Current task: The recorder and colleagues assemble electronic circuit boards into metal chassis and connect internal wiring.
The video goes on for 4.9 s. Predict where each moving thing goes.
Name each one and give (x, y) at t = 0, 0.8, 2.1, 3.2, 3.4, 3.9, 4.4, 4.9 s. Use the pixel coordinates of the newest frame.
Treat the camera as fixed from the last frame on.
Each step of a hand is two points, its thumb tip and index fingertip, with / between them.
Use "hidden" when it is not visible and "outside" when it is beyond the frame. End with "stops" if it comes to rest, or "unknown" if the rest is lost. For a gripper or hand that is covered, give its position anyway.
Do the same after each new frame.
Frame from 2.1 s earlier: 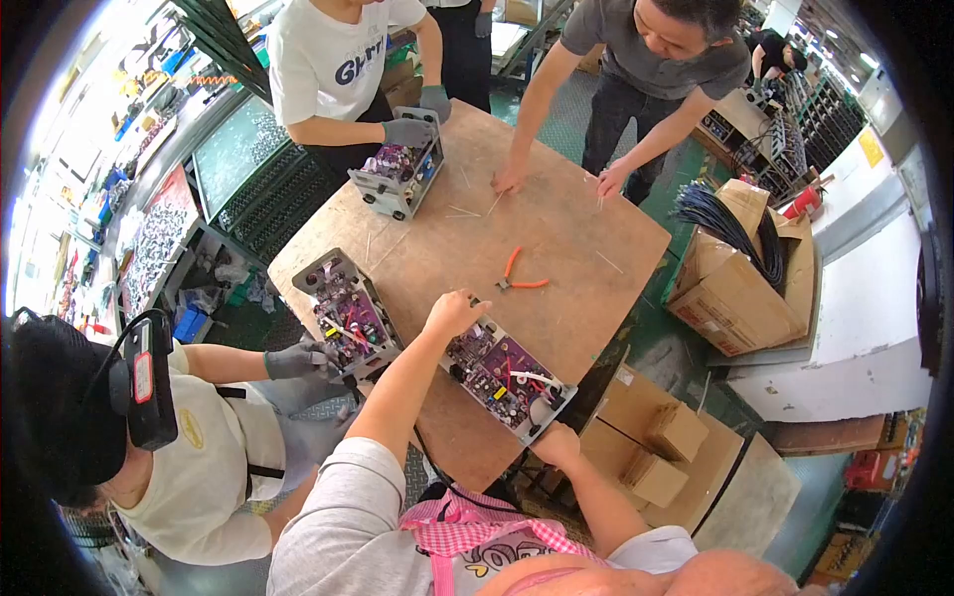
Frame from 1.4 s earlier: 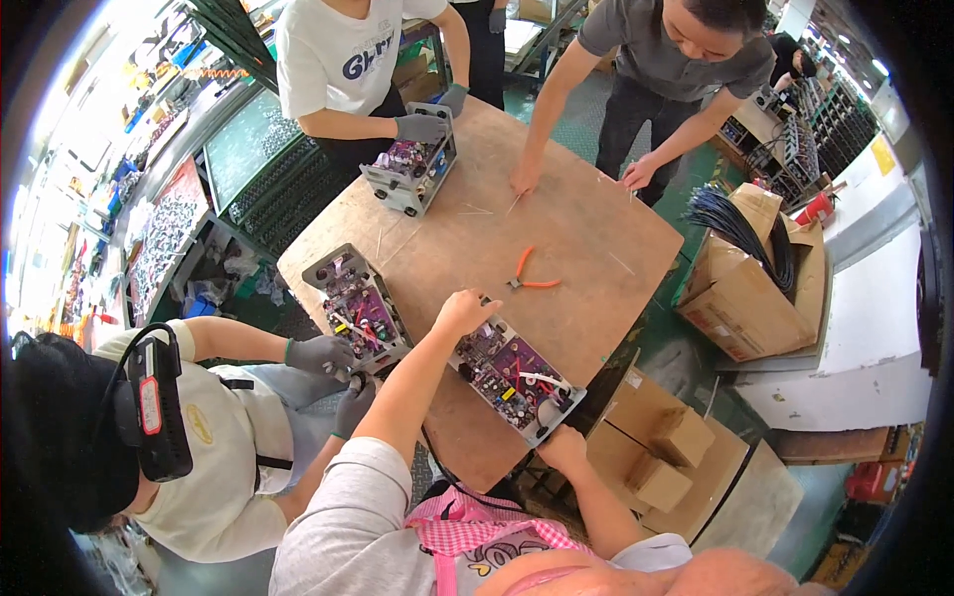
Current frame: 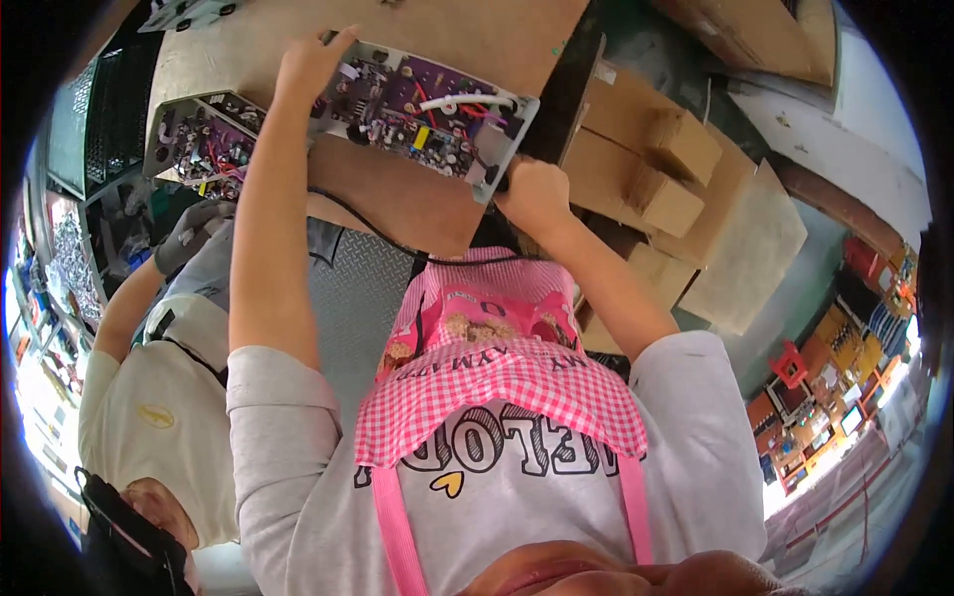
open metal chassis with purple circuit board: (422, 116) (436, 115) (431, 114) (431, 109) (433, 122) (414, 110) (439, 127) (433, 109)
black power cable: (400, 247) (418, 265) (411, 262) (403, 253) (401, 252) (393, 247) (398, 267) hidden
left hand: (357, 29)/(337, 35) (367, 35)/(348, 38) (365, 34)/(344, 42) (363, 33)/(344, 37) (368, 39)/(353, 43) (348, 28)/(328, 36) (368, 42)/(348, 50) (366, 34)/(345, 41)
right hand: (493, 185)/(510, 172) (490, 176)/(511, 164) (493, 182)/(509, 176) (487, 178)/(494, 160) (494, 203)/(494, 195) (487, 183)/(504, 169) (485, 192)/(498, 174) (481, 175)/(499, 163)

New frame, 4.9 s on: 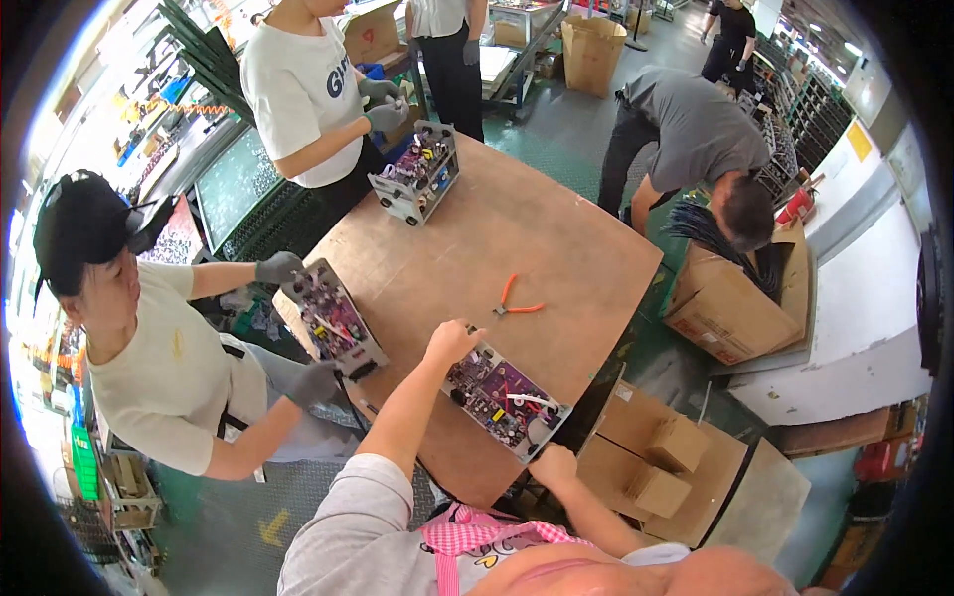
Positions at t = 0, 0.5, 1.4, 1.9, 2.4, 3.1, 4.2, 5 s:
open metal chassis with purple circuit board: (505, 402) (507, 405) (500, 403) (497, 403) (500, 403) (499, 399) (484, 388) (468, 301)
black power cable: hidden hidden (542, 466) (536, 463) (536, 464) (536, 464) (503, 497) (497, 387)
left hand: (484, 333)/(467, 330) (486, 335)/(468, 333) (477, 328)/(455, 323) (475, 327)/(453, 322) (479, 329)/(459, 327) (441, 342)/(430, 326) (466, 451)/(491, 461) (451, 359)/(477, 351)
right hand: (522, 458)/(536, 453) (521, 467)/(531, 452) (532, 468)/(542, 455) (530, 467)/(537, 456) (525, 463)/(534, 464) (527, 468)/(532, 458) (477, 479)/(480, 470) (486, 398)/(491, 387)

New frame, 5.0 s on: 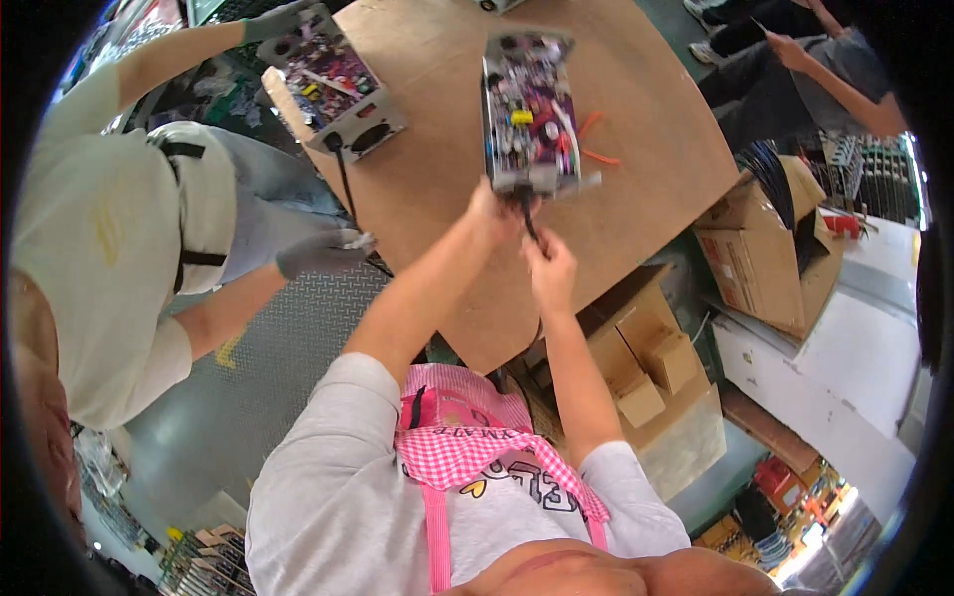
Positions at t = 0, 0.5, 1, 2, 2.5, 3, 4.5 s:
open metal chassis with purple circuit board: (532, 113) (549, 104) stops
black power cable: (531, 226) (532, 265) (514, 283) (499, 214) (559, 254) (595, 233) (595, 233)
left hand: (478, 175)/(515, 175) (473, 242)/(490, 247) (503, 329)/(512, 338) (444, 316)/(447, 324) (493, 237)/(486, 217) (507, 195)/(478, 167) (373, 226)/(361, 207)
right hand: (521, 240)/(527, 226) (518, 325)/(524, 315) (480, 403)/(475, 399) (564, 260)/(551, 254) (568, 208)/(564, 194) (589, 159)/(586, 147) (474, 258)/(470, 250)

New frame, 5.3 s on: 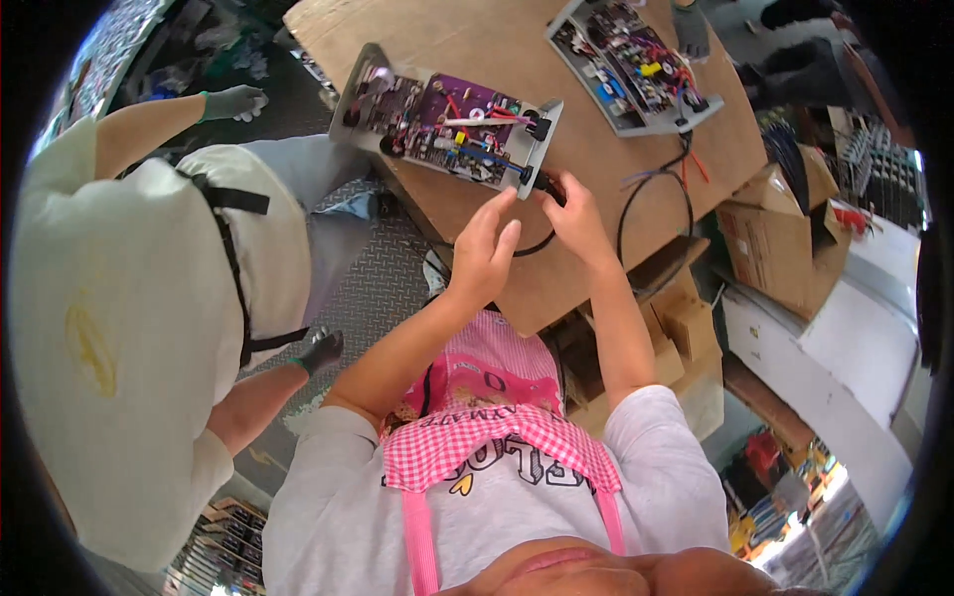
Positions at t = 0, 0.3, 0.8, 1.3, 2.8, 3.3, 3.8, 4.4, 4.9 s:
open metal chassis with purple circuit board: (447, 127) (474, 134) (472, 135) (471, 137) (473, 138) (483, 132) (474, 134) (482, 132) (475, 140)
left hand: (512, 225)/(510, 195) (413, 147)/(404, 116) (382, 59)/(353, 56) (376, 63)/(346, 59) (388, 63)/(349, 59) unknown
right hand: (539, 191)/(543, 175) (545, 208)/(554, 194) (535, 207)/(544, 201) (527, 217)/(535, 201) (531, 213)/(536, 209) (540, 202)/(548, 196) (539, 212)/(544, 210) (528, 225)/(527, 227) (538, 210)/(545, 203)

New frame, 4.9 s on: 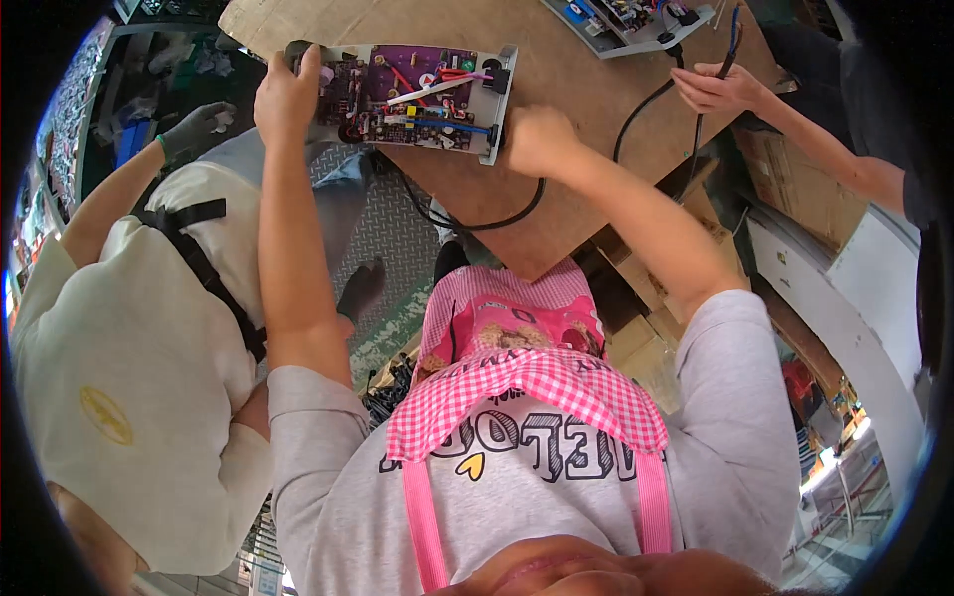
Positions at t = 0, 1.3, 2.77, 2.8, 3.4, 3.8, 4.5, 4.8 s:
right hand: (510, 150)/(518, 140) (476, 155)/(482, 142) (474, 154)/(483, 142) (474, 155)/(483, 143) (479, 154)/(482, 140) (478, 153)/(484, 140) (481, 152)/(484, 136) (480, 159)/(483, 146)

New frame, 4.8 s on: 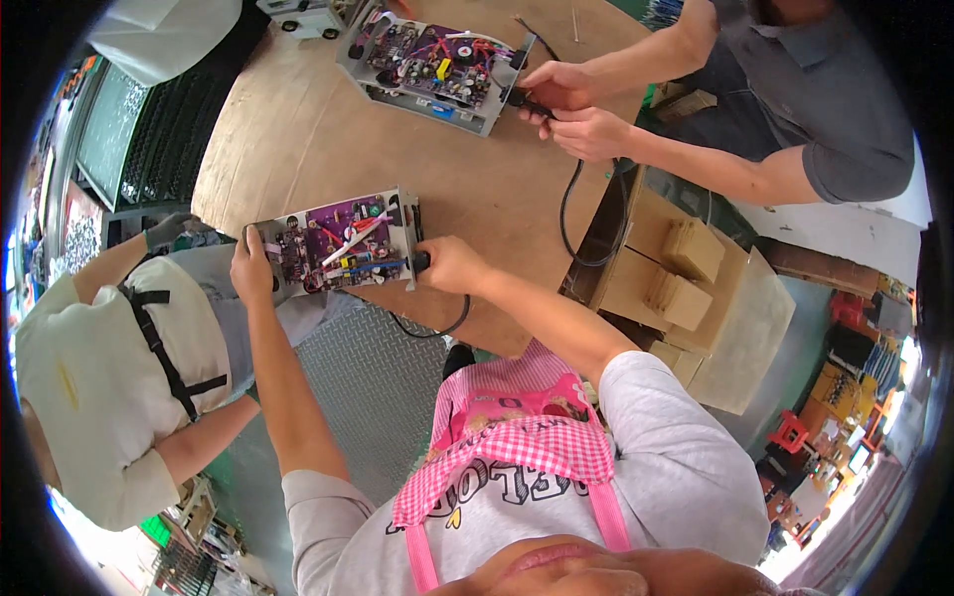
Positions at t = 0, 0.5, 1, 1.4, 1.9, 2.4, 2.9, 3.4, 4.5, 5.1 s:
open metal chassis with purple circuit board: (337, 243) (354, 227) (356, 229) (356, 228) (352, 229) (352, 228) (355, 232) (359, 230) (370, 223) (373, 213)
left hand: (250, 226)/(247, 232) (272, 165)/(272, 179) (271, 171)/(273, 184) (271, 173)/(271, 185) (271, 174)/(270, 184) (271, 173)/(269, 185) (271, 173)/(270, 183) (268, 170)/(266, 183) (284, 161)/(282, 169) (362, 263)/(358, 251)
right hand: (417, 278)/(418, 264) (480, 245)/(486, 248) (480, 222)/(478, 195) (481, 222)/(477, 195) (481, 223)/(477, 195) (480, 222)/(476, 194) (481, 223)/(477, 195) (481, 219)/(476, 191) (448, 275)/(451, 265) (462, 276)/(461, 274)

